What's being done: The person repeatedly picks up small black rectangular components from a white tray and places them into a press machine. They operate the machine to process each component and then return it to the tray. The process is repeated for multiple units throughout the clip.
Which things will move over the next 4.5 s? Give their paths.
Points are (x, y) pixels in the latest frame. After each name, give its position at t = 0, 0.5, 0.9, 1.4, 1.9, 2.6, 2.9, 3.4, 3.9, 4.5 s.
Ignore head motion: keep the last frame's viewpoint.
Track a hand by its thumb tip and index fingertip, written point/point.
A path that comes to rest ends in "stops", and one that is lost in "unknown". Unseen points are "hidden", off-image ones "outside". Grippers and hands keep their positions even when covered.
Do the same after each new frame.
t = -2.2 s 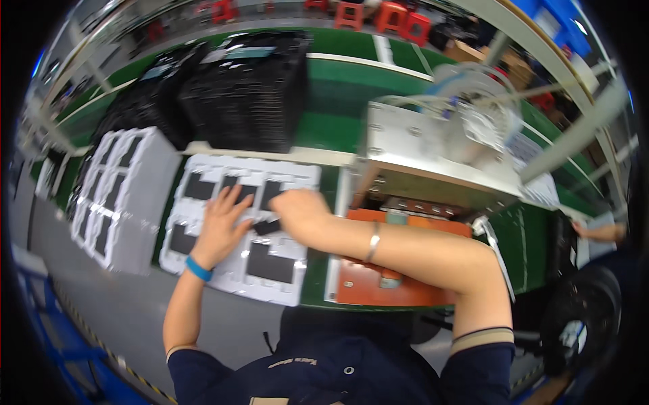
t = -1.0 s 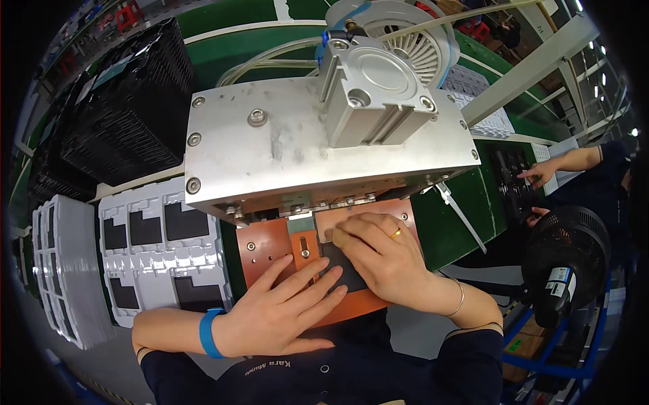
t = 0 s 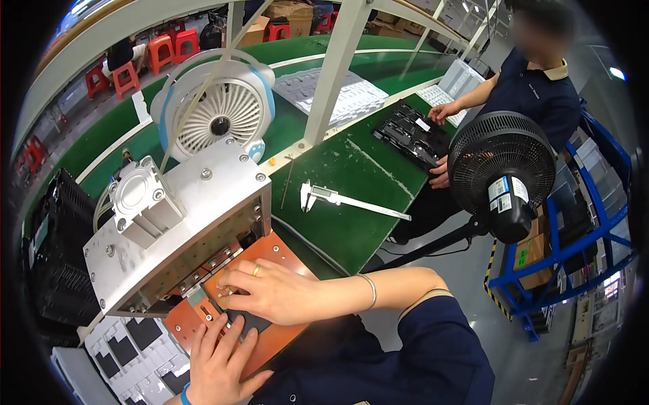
black rectangular battery cell: (246, 318) (261, 308) (242, 290) (245, 292) (248, 295) (247, 294) (242, 286) (279, 271) (271, 301) (228, 375)
left hand: (269, 373)/(249, 335) (282, 375)/(263, 333) (276, 376)/(248, 316) (277, 373)/(251, 318) (274, 368)/(250, 316) (277, 369)/(252, 319) (267, 360)/(248, 314) (252, 348)/(236, 321) (252, 299)/(262, 298) (207, 378)/(213, 372)
right hand: (247, 305)/(228, 297) (286, 320)/(266, 299) (269, 304)/(252, 284) (271, 305)/(254, 286) (272, 306)/(255, 286) (271, 305)/(254, 286) (267, 300)/(249, 285) (290, 279)/(282, 257) (270, 285)/(258, 259) (271, 244)/(266, 233)

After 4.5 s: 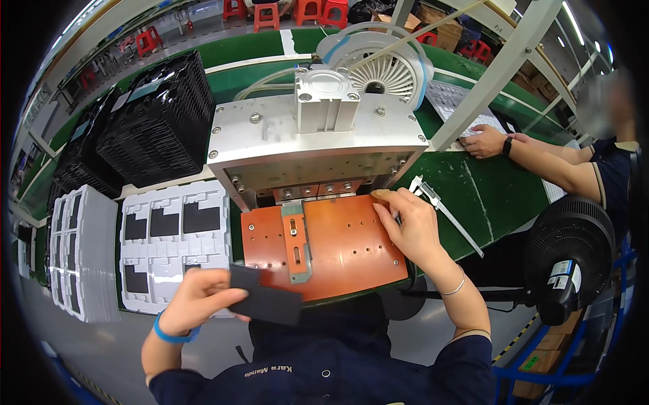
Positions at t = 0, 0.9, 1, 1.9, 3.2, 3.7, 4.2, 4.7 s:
black rectangular battery cell: (264, 298) (172, 296) (172, 294) (174, 282) hidden hidden (168, 274) (168, 274)
black rectangular battery cell: (203, 278) (203, 278) (203, 278) (203, 278) (199, 302) (347, 254) (338, 262) (339, 265)
black rectangular battery cell: (136, 279) (136, 279) (136, 279) (136, 279) (157, 226) (162, 231) (170, 237) (170, 237)
left hand: (242, 289)/(250, 288) (151, 300)/(157, 291) (152, 299)/(158, 291) (180, 292)/(170, 283) (172, 217)/(165, 225) (200, 252)/(194, 253) (319, 327)/(329, 280) unknown
right hand: (377, 208)/(378, 197) (458, 173)/(461, 162) (455, 181)/(458, 171) (321, 322)/(324, 303) (223, 311)/(215, 293) (354, 257)/(353, 237) (341, 253)/(328, 236) (339, 254)/(321, 237)

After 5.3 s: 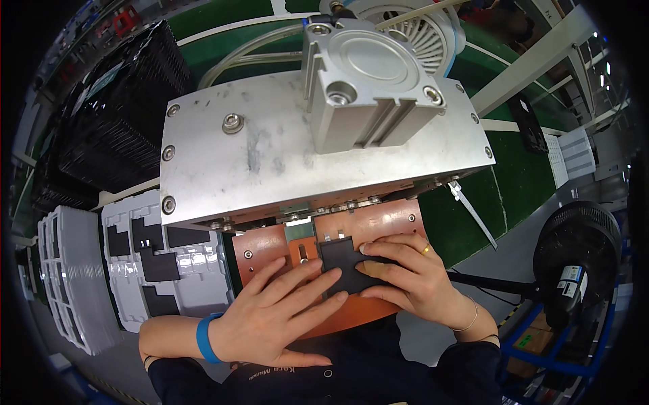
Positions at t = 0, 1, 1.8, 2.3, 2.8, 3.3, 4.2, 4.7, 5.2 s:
black rectangular battery cell: (351, 267) (349, 267) (354, 270) (353, 272) hidden hidden (348, 270) (362, 249) (122, 301)
left hand: (329, 364)/(338, 299) (331, 344)/(335, 287) (325, 345)/(333, 288) (327, 345)/(337, 289) (328, 343)/(338, 288) (325, 342)/(339, 290) (327, 340)/(336, 287) (329, 312)/(335, 261) (112, 289)/(104, 272)
right hand: (366, 294)/(364, 267) (364, 280)/(363, 251) (365, 279)/(362, 251) (366, 279)/(365, 252) (365, 278)/(368, 252) (366, 276)/(368, 252) (365, 278)/(368, 254) (383, 268)/(392, 242) (195, 290)/(185, 262)

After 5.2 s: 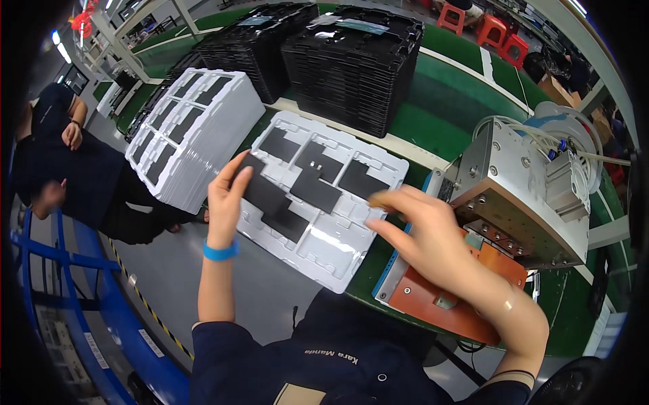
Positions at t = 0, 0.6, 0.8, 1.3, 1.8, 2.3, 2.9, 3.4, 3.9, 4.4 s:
black rectangular battery cell: (260, 186) (252, 192) (248, 196) (245, 193) stops
black rectangular battery cell: (315, 189) (317, 174) (395, 246) (477, 295) (470, 295) (474, 295) (483, 269) (480, 278) stops
left hand: (252, 171)/(253, 153) (267, 201)/(254, 178) (261, 200)/(248, 180) (277, 196)/(270, 176) (414, 351)/(446, 314) (412, 351)/(445, 309) (431, 333)/(461, 285) stops
right hand: (372, 229)/(376, 205) (328, 191)/(334, 178) (414, 264)/(423, 238) (482, 292)/(490, 281) (472, 295)/(475, 270) (472, 308)/(486, 284) (471, 300)/(485, 279) (469, 304)/(483, 284) stops

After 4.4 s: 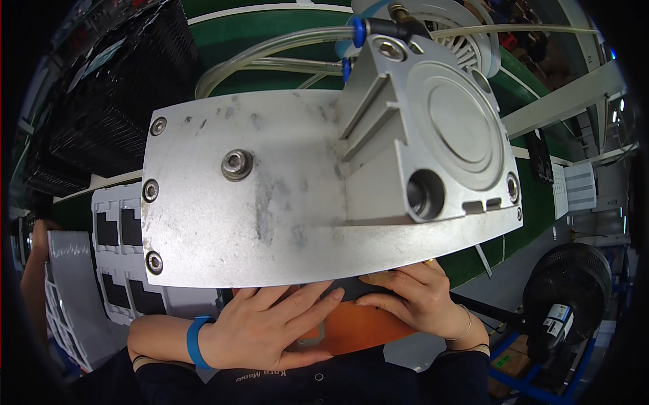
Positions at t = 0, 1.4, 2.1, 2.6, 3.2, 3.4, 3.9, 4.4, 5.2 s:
black rectangular battery cell: (352, 289) (362, 297) (77, 225) stops
white six-pocket plastic tray: (140, 259) (140, 259) (153, 261) (159, 247) (146, 253) (133, 233) (83, 254) (80, 250) (75, 263)
black rectangular battery cell: hidden hidden hidden hidden hidden hidden (162, 244) (162, 244) (194, 194)
left hand: (329, 357)/(334, 297) (323, 345)/(318, 314) (127, 285)/(113, 280) (102, 249)/(105, 253) (87, 250)/(94, 243) (78, 274)/(83, 261) (82, 313)/(82, 304) (77, 297)/(72, 304) (119, 192)/(114, 201)
right hand: (363, 302)/(367, 279) (370, 331)/(397, 302) (233, 345)/(219, 337) (229, 328)/(215, 321) (224, 334)/(208, 328) (223, 341)/(206, 336) (227, 332)/(208, 326) (238, 359)/(212, 349) (204, 208)/(202, 181)

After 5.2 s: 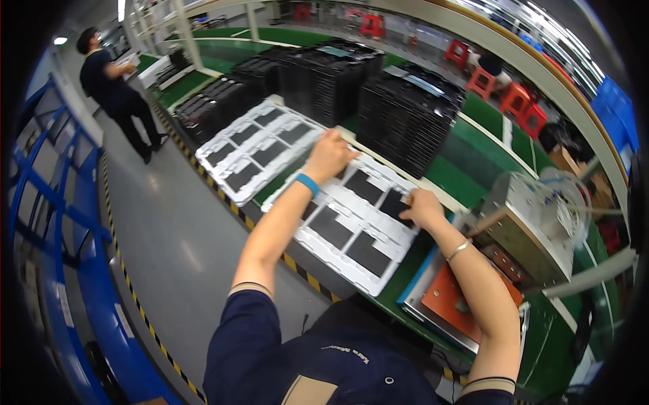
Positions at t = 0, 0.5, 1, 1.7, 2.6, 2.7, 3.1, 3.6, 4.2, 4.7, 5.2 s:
black rectangular battery cell: (396, 207) (493, 307) (476, 308) (470, 311) (479, 295) (480, 295) (476, 301) (475, 305) (473, 311) (473, 313) (470, 316)
left hand: (357, 156)/(344, 157) (379, 182)/(370, 181) (430, 352)/(463, 321) (426, 353)/(458, 324) (441, 343)/(467, 306) (441, 343)/(467, 306) (440, 343)/(464, 308) (441, 341)/(464, 308) (438, 344)/(460, 311) stops
right hand: (402, 219)/(412, 204) (495, 318)/(504, 300) (482, 306)/(489, 295) (477, 308)/(484, 289) (476, 318)/(488, 300) (477, 316)/(488, 300) (475, 318)/(487, 302) (475, 318)/(487, 304) (473, 320)/(487, 305) (471, 323)/(487, 304) unknown

